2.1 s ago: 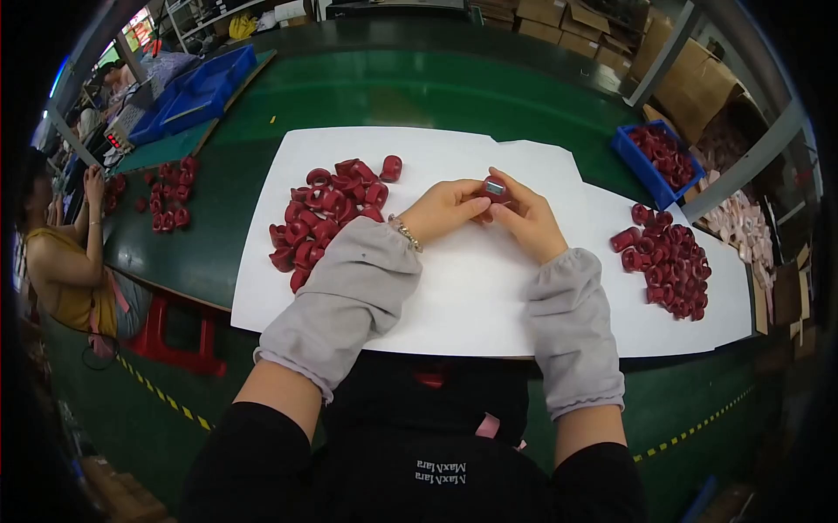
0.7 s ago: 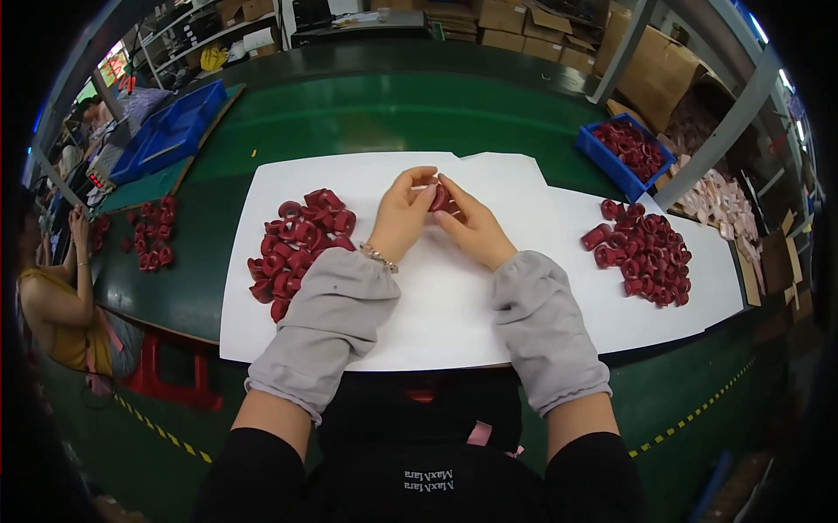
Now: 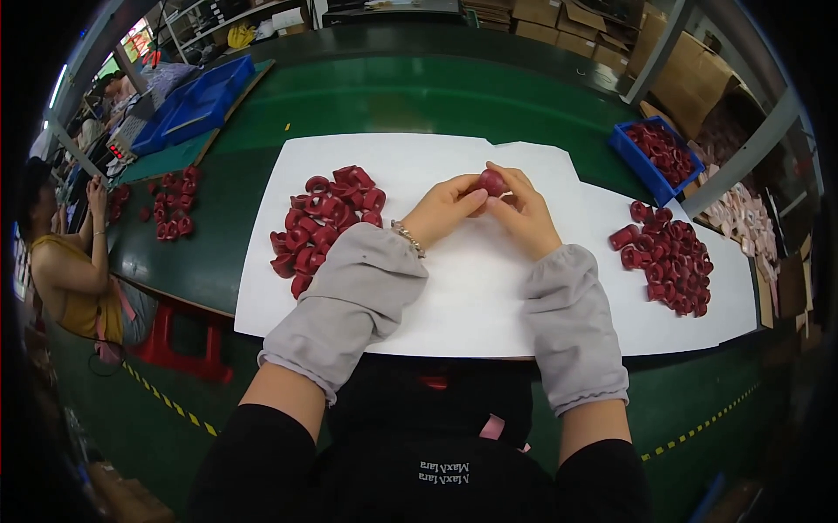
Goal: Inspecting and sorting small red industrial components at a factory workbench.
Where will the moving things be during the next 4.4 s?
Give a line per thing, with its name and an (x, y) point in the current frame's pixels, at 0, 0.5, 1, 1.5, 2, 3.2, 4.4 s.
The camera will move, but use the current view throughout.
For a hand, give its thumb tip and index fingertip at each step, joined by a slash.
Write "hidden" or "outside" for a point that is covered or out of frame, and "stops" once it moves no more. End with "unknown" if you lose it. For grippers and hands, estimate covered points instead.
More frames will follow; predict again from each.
right hand: (494, 200)/(490, 166) (489, 202)/(492, 193) (493, 204)/(489, 170) (493, 204)/(489, 170) (493, 206)/(489, 173) (496, 207)/(490, 181) (488, 208)/(489, 180)

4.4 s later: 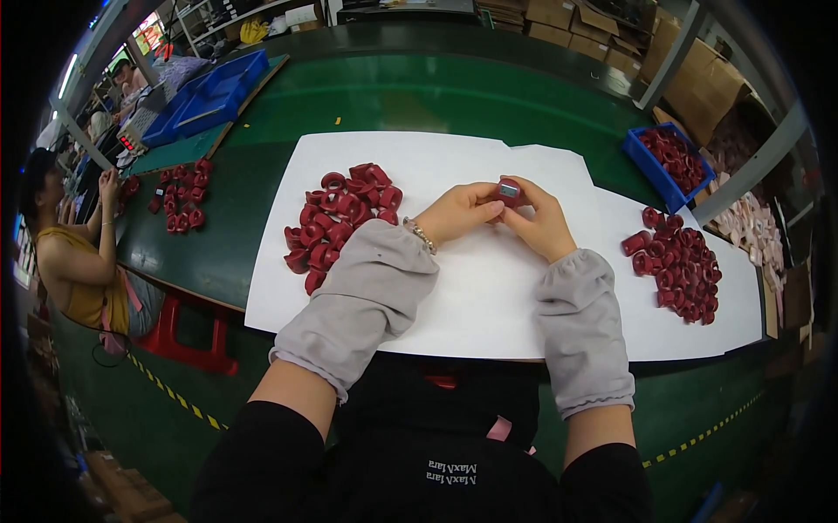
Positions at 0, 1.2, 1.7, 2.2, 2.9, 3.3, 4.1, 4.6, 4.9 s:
red ring-shaped component with gray face: hidden hidden hidden hidden hidden hidden hidden (375, 132) (502, 173)
left hand: (499, 204)/(512, 196) (499, 200)/(512, 196) (499, 203)/(512, 197) (500, 200)/(512, 194) (500, 207)/(507, 198) (453, 178)/(447, 159) (363, 165)/(361, 174) (374, 147)/(371, 146) (490, 176)/(496, 167)
right hand: (504, 210)/(505, 181) (512, 209)/(507, 184) (512, 209)/(507, 186) (511, 211)/(507, 183) (655, 188)/(641, 175) (524, 199)/(520, 185) (513, 206)/(508, 195) (513, 205)/(509, 191) (500, 203)/(504, 164)

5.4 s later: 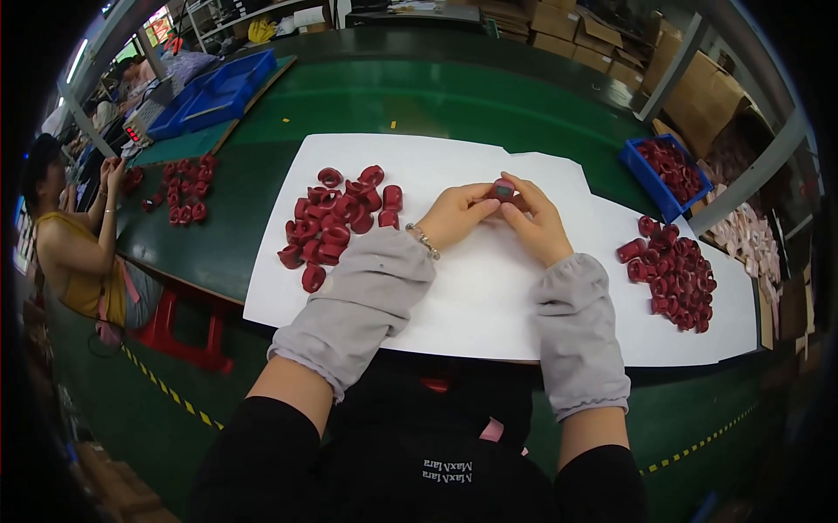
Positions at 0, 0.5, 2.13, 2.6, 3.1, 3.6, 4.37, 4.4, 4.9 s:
red ring-shaped component with gray face: (503, 191) (503, 191) (516, 203) (508, 203) (504, 207) (509, 205) stops
left hand: (495, 203)/(504, 189) (494, 203)/(506, 191) (505, 212)/(510, 208) (507, 218)/(513, 209) stops

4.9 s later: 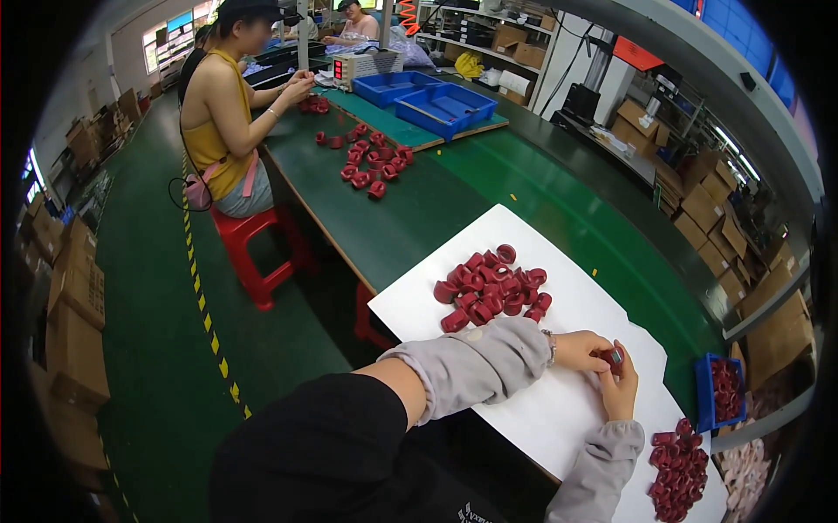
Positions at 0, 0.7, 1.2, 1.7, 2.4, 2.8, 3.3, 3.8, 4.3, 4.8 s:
left hand: (603, 370)/(612, 365) (604, 368)/(612, 363) (607, 359)/(611, 358) (607, 364)/(611, 366) (604, 358)/(613, 355) (601, 353)/(607, 354) (606, 369)/(611, 363) stops

